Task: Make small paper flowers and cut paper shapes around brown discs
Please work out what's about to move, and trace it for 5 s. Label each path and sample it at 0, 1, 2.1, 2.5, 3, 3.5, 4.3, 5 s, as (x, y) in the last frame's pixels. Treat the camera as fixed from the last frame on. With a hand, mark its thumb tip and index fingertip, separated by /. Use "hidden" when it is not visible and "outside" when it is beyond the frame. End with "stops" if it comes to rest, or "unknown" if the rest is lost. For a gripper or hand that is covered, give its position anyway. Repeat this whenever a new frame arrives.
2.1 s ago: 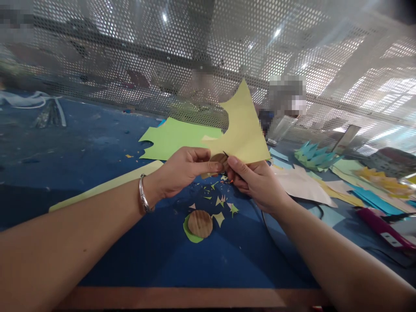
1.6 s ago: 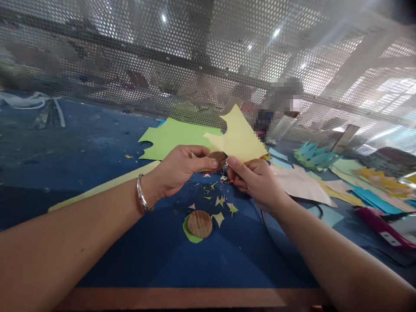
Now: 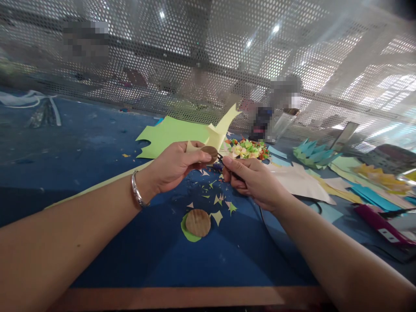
pale yellow paper sheet with scalloped cut edges: (219, 133) (225, 140) (234, 151) (231, 156) (226, 158) (222, 162) (219, 183) (219, 183)
small brown wooden disc: (209, 154) (209, 153) (214, 161) (215, 165) (213, 169) (212, 173) (214, 168) (213, 172)
dark red thread snips: (224, 162) (226, 161) hidden hidden hidden hidden (233, 171) (235, 169)
left hand: (217, 157)/(211, 158) (216, 155)/(212, 156) (221, 168)/(218, 169) (219, 173)/(217, 172) (218, 176)/(214, 176) (214, 179)/(211, 178) (221, 174)/(218, 173) (222, 178)/(218, 179)
right hand: (223, 156)/(229, 180) (224, 154)/(231, 180) (223, 158)/(231, 182) (222, 163)/(233, 184) (219, 166)/(233, 187) (217, 171)/(234, 189) (212, 182)/(220, 166) (217, 172)/(221, 174)

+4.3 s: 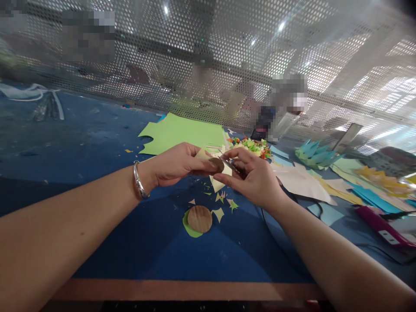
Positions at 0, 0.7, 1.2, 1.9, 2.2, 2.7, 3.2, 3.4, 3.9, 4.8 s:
small brown wooden disc: (216, 165) (216, 169) (220, 157) (218, 153) (219, 156) (219, 155) (220, 155) (219, 154) (218, 156) (217, 160)
dark red thread snips: (235, 168) (237, 166) (244, 155) (228, 153) (229, 152) hidden hidden hidden hidden hidden
small yellow paper cutout: (203, 156) (206, 159) (219, 143) (224, 141) (229, 144) (232, 146) (233, 150) (233, 150) (232, 152) (225, 156)
left hand: (223, 170)/(220, 169) (225, 174)/(220, 175) (229, 153)/(227, 157) (229, 153)/(227, 159) (231, 158)/(225, 168) (231, 159)/(225, 162) (231, 157)/(228, 161) (229, 157)/(227, 160) (230, 161)/(226, 164) (229, 169)/(227, 169)
right hand: (214, 178)/(223, 163) (220, 169)/(223, 171) (225, 156)/(231, 161) (229, 151)/(230, 170) (230, 152)/(234, 174) (230, 153)/(237, 174) (230, 156)/(237, 175) (230, 156)/(239, 175) (230, 157)/(236, 176) (226, 160)/(239, 180)

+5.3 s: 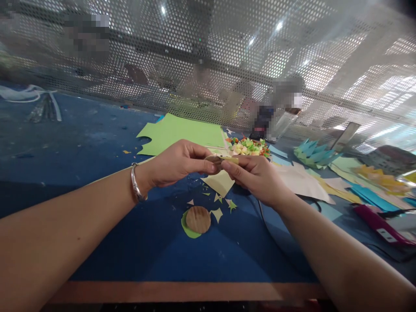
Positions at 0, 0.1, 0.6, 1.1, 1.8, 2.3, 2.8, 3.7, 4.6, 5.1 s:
small brown wooden disc: (214, 162) (214, 162) (213, 164) (215, 165) (214, 160) (216, 162) (215, 162) (197, 190) (189, 185) (185, 182)
large brown wooden disc: (198, 219) (198, 219) (198, 219) (198, 219) (198, 219) (198, 219) (198, 219) (198, 219) (206, 217) (174, 175)
dark red thread snips: hidden hidden (224, 163) (237, 161) (234, 167) (235, 166) (235, 167) (229, 178) (229, 188) (231, 192)
small yellow paper cutout: (226, 159) (226, 160) hidden hidden (220, 157) (221, 158) (221, 160) hidden hidden (199, 193)
left hand: (224, 172)/(220, 172) (223, 171)/(221, 173) (221, 171)/(224, 171) (224, 169)/(222, 168) (222, 162)/(220, 161) (224, 167)/(222, 167) (225, 171)/(222, 170) (199, 176)/(189, 174) (206, 230)/(208, 215) (180, 170)/(182, 167)
right hand: (221, 164)/(236, 182) (222, 164)/(237, 182) (224, 158)/(235, 173) (220, 167)/(226, 169) (215, 167)/(229, 177) (217, 165)/(233, 177) (219, 165)/(230, 180) (211, 180)/(230, 182) (220, 192)/(229, 191) (220, 196)/(231, 192)

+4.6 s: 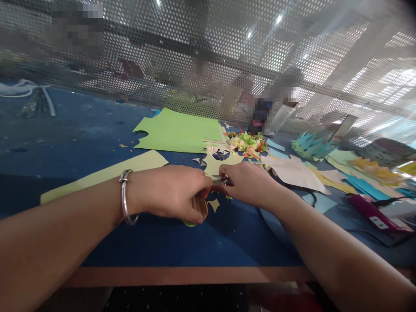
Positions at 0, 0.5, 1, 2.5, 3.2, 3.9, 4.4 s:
large brown wooden disc: (202, 206) (170, 168) hidden hidden hidden hidden hidden
dark red thread snips: (226, 180) (227, 184) (225, 186) (228, 196) stops
green paper circle: (190, 224) (190, 224) (190, 200) (211, 157) stops
left hand: (202, 219)/(204, 205) (176, 163)/(178, 160) (188, 201)/(185, 196) (218, 166)/(219, 167) (223, 166)/(222, 164) (222, 164)/(219, 164) (224, 161)/(217, 160)
right hand: (216, 184)/(226, 183) (216, 187)/(228, 184) (217, 191)/(229, 189) (222, 166)/(222, 170) (222, 164)/(225, 168) stops

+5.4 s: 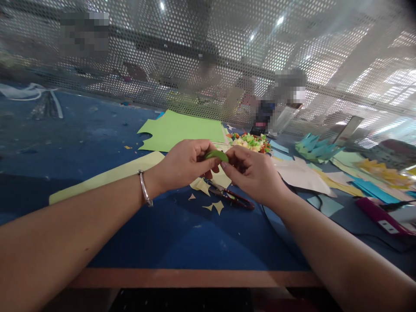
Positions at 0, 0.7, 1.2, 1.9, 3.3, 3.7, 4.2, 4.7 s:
left hand: (220, 163)/(219, 165) (219, 165)/(218, 166) (206, 164)/(206, 166) (218, 170)/(213, 165) (229, 154)/(226, 157) (225, 154)/(224, 163) (223, 159)/(224, 165) (222, 160)/(222, 167)
right hand: (223, 165)/(225, 169) (228, 168)/(231, 170) (233, 166)/(237, 168) (229, 167)/(228, 168) (226, 161)/(227, 161) (226, 162)/(227, 162) (226, 161)/(229, 165) (225, 162)/(228, 160)

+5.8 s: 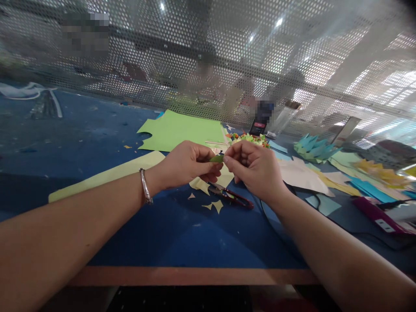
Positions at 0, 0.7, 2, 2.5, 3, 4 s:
green paper circle: (217, 159) (217, 159) (216, 176) (215, 174) (214, 163) (223, 157)
left hand: (234, 171)/(222, 174) (221, 166)/(219, 170) (220, 178)/(220, 180) (218, 176)/(217, 181) (220, 163)/(220, 169) (228, 156)/(225, 162)
right hand: (225, 161)/(227, 161) (221, 163)/(224, 163) (243, 176)/(245, 169) unknown

